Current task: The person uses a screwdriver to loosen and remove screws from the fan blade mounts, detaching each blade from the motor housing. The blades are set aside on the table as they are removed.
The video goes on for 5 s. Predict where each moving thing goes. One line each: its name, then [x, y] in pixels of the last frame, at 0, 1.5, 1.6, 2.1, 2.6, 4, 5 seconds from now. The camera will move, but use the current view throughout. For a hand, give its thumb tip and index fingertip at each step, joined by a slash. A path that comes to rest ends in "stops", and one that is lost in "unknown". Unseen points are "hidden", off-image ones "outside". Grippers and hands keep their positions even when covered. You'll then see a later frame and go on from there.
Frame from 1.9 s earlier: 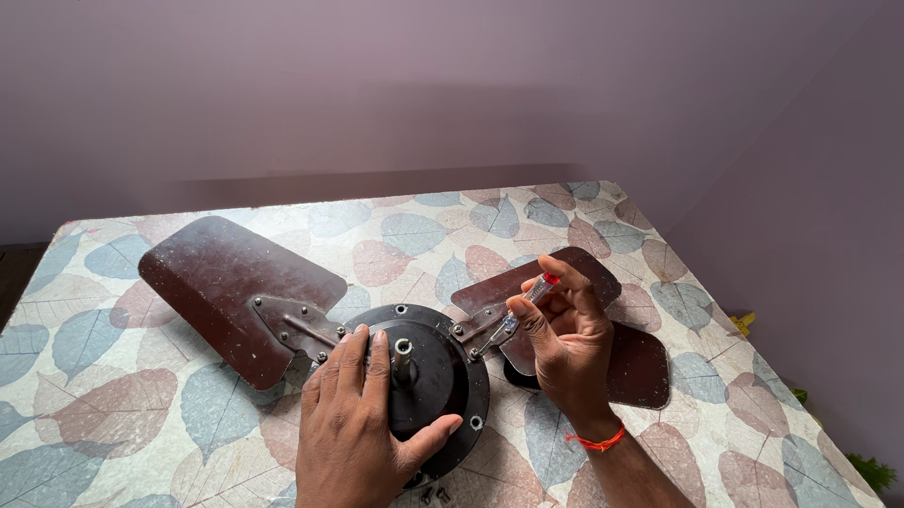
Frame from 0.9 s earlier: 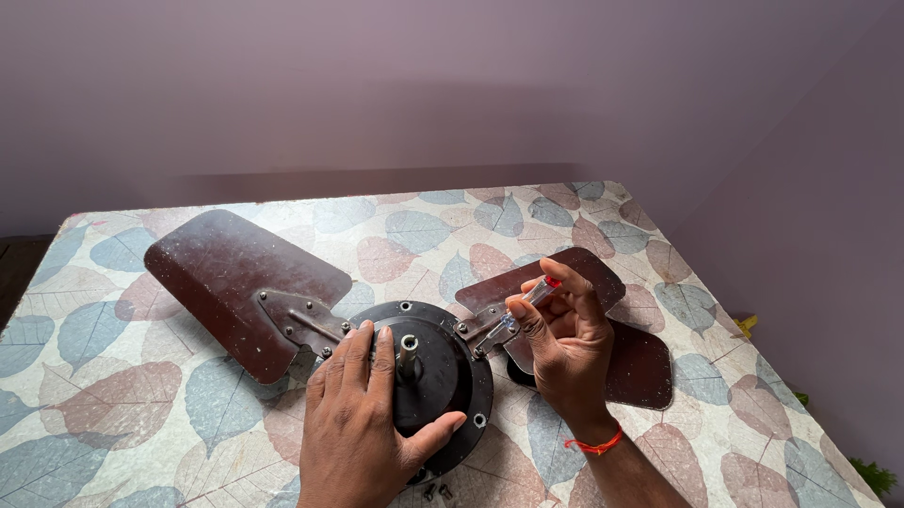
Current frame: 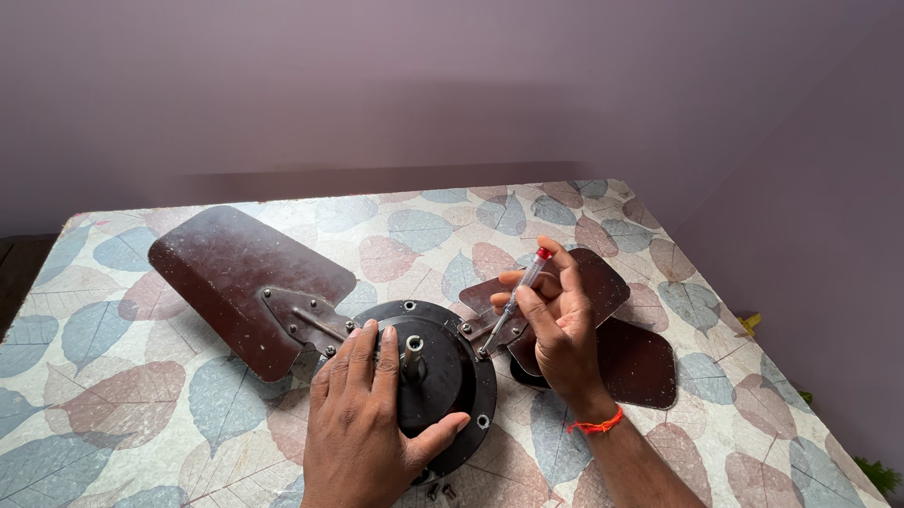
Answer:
left hand: [464, 418]/[385, 332] [467, 419]/[384, 326] [465, 419]/[383, 327] [465, 415]/[368, 328] [467, 417]/[384, 331] stops
right hand: [519, 290]/[539, 242] [508, 297]/[530, 237] [517, 296]/[532, 242] [497, 303]/[526, 245] [498, 298]/[523, 243] [522, 301]/[546, 254] [501, 312]/[532, 260]

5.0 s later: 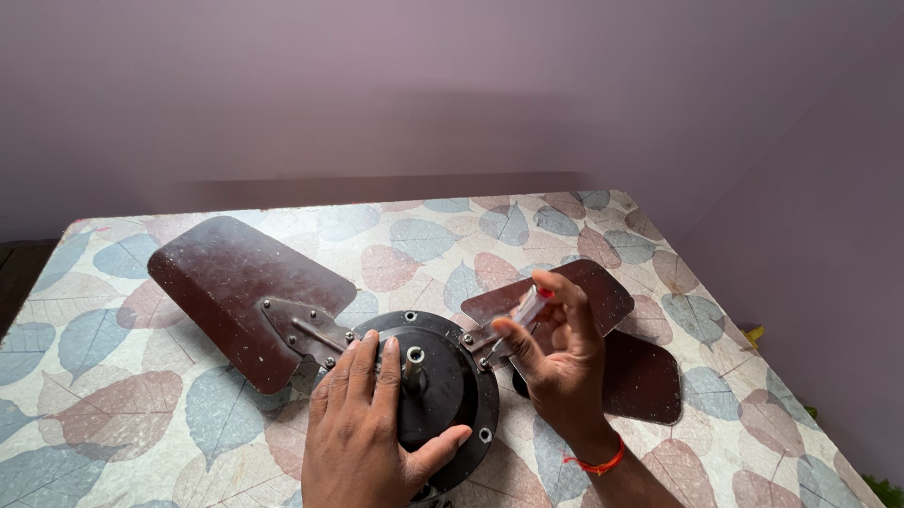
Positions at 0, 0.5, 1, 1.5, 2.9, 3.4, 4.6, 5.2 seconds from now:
clear tester screwdriver with red cap: [516, 325] [517, 326] [522, 320] [519, 325] [510, 307] [504, 310] [513, 314] [522, 312]
right hand: [503, 326]/[533, 273] [518, 320]/[536, 276] [535, 319]/[553, 273] [516, 325]/[538, 276] [514, 303]/[532, 247] [501, 308]/[516, 248] [522, 309]/[538, 254] [511, 302]/[541, 249]

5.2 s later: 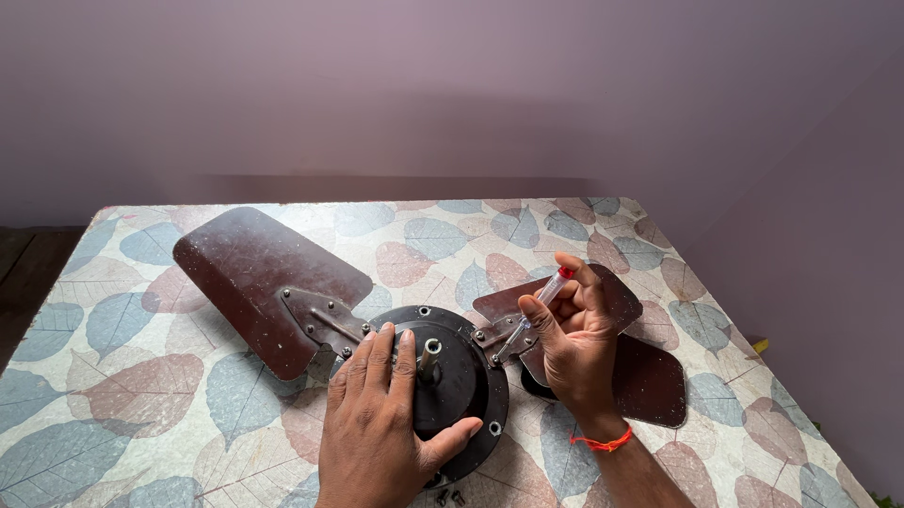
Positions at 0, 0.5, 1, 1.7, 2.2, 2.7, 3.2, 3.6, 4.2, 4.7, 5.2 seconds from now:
clear tester screwdriver with red cap: [534, 312] [535, 315] [537, 315] [539, 314] [538, 313] [549, 310] [532, 311] [528, 309] [520, 350] [521, 355] [522, 358]
right hand: [524, 302]/[555, 251] [535, 302]/[561, 260] [532, 305]/[563, 262] [532, 304]/[569, 260] [531, 302]/[569, 259] [557, 297]/[587, 257] [535, 299]/[564, 256] [529, 299]/[554, 248] [483, 356]/[507, 359] [486, 357]/[485, 351] [509, 362]/[485, 351]

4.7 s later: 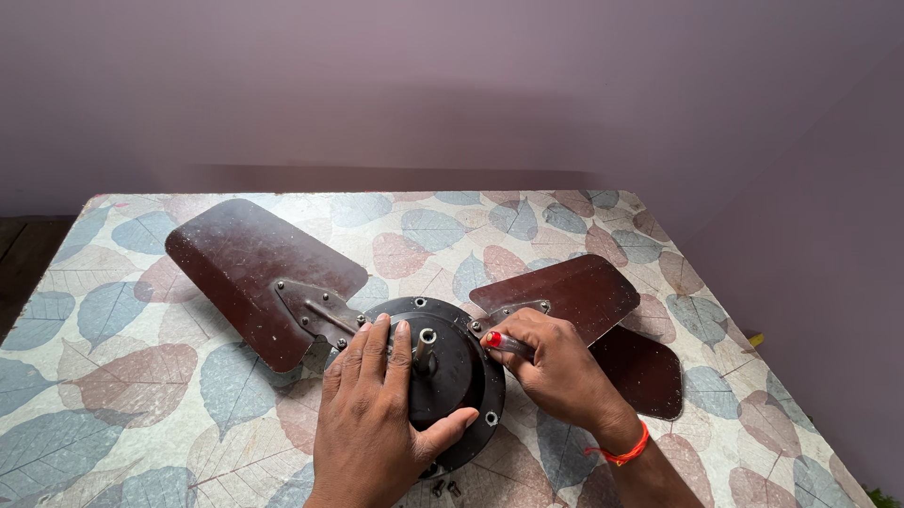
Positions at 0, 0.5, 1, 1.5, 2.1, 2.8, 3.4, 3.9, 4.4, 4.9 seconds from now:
clear tester screwdriver with red cap: [517, 347] [518, 350] [519, 348] [517, 354] [532, 321] [522, 335] [521, 402] [488, 462] [533, 306] [513, 294]
small metal screw: [489, 349] [488, 350] [489, 351] [488, 352] [491, 347] [489, 348] [497, 429] hidden hidden hidden
right hand: [482, 350]/[481, 343] [505, 354]/[482, 344] [496, 355]/[484, 345] [516, 359]/[485, 345] [497, 331]/[505, 302] [478, 347]/[501, 341] [500, 435]/[500, 432] [480, 495]/[488, 472] [544, 309]/[556, 268] [515, 291]/[538, 249]

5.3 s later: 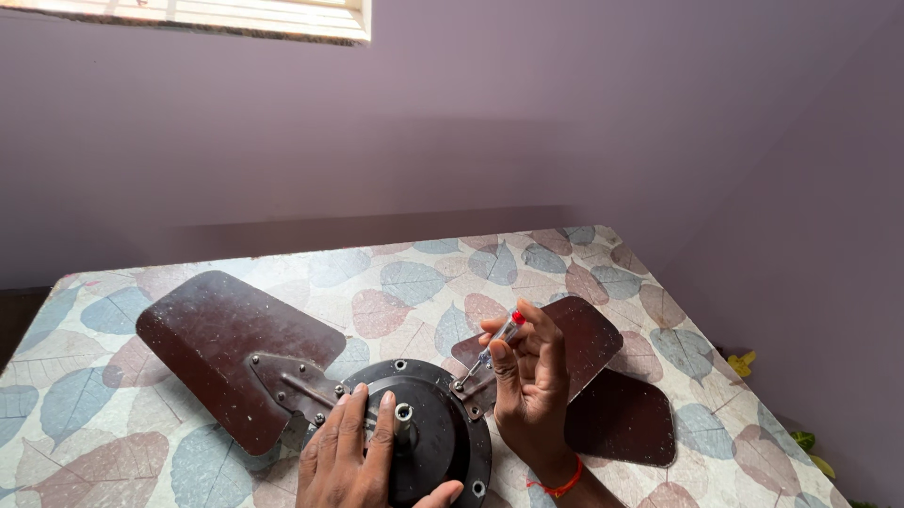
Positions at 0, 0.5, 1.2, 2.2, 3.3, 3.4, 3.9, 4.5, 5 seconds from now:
clear tester screwdriver with red cap: [490, 349] [481, 351] [490, 340] [485, 347] [467, 334] [462, 337] [481, 331] [476, 334] [474, 348]
right hand: [496, 346]/[517, 302] [482, 345]/[495, 301] [485, 325]/[502, 282] [471, 340]/[499, 294] [459, 321]/[470, 270] [457, 327]/[461, 274] [484, 316]/[490, 275] [477, 323]/[486, 279] [461, 347]/[480, 299]

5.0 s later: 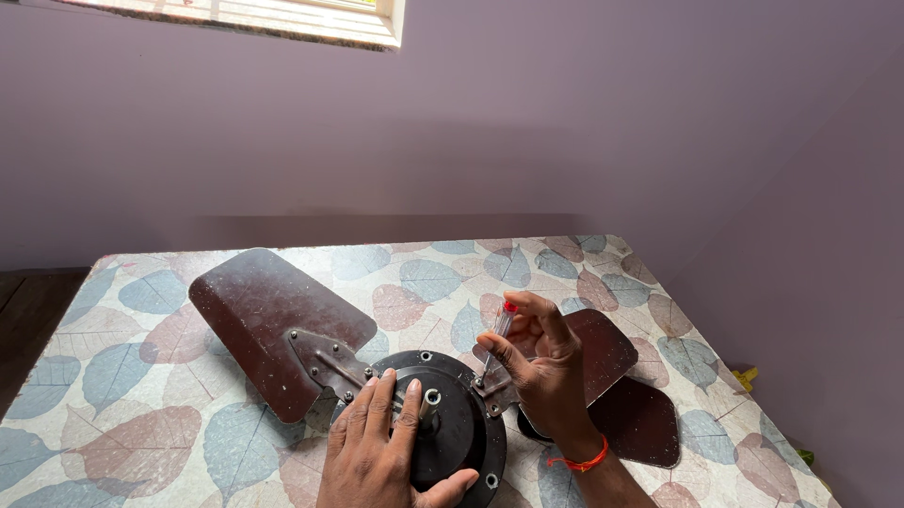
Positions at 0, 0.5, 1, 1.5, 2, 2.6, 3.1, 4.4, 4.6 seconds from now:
right hand: [483, 341]/[504, 296] [503, 332]/[523, 294] [497, 335]/[518, 298] [492, 339]/[516, 302] [494, 341]/[511, 317] [500, 331]/[525, 301] [502, 328]/[523, 293] [489, 330]/[493, 275] [490, 325]/[502, 273]

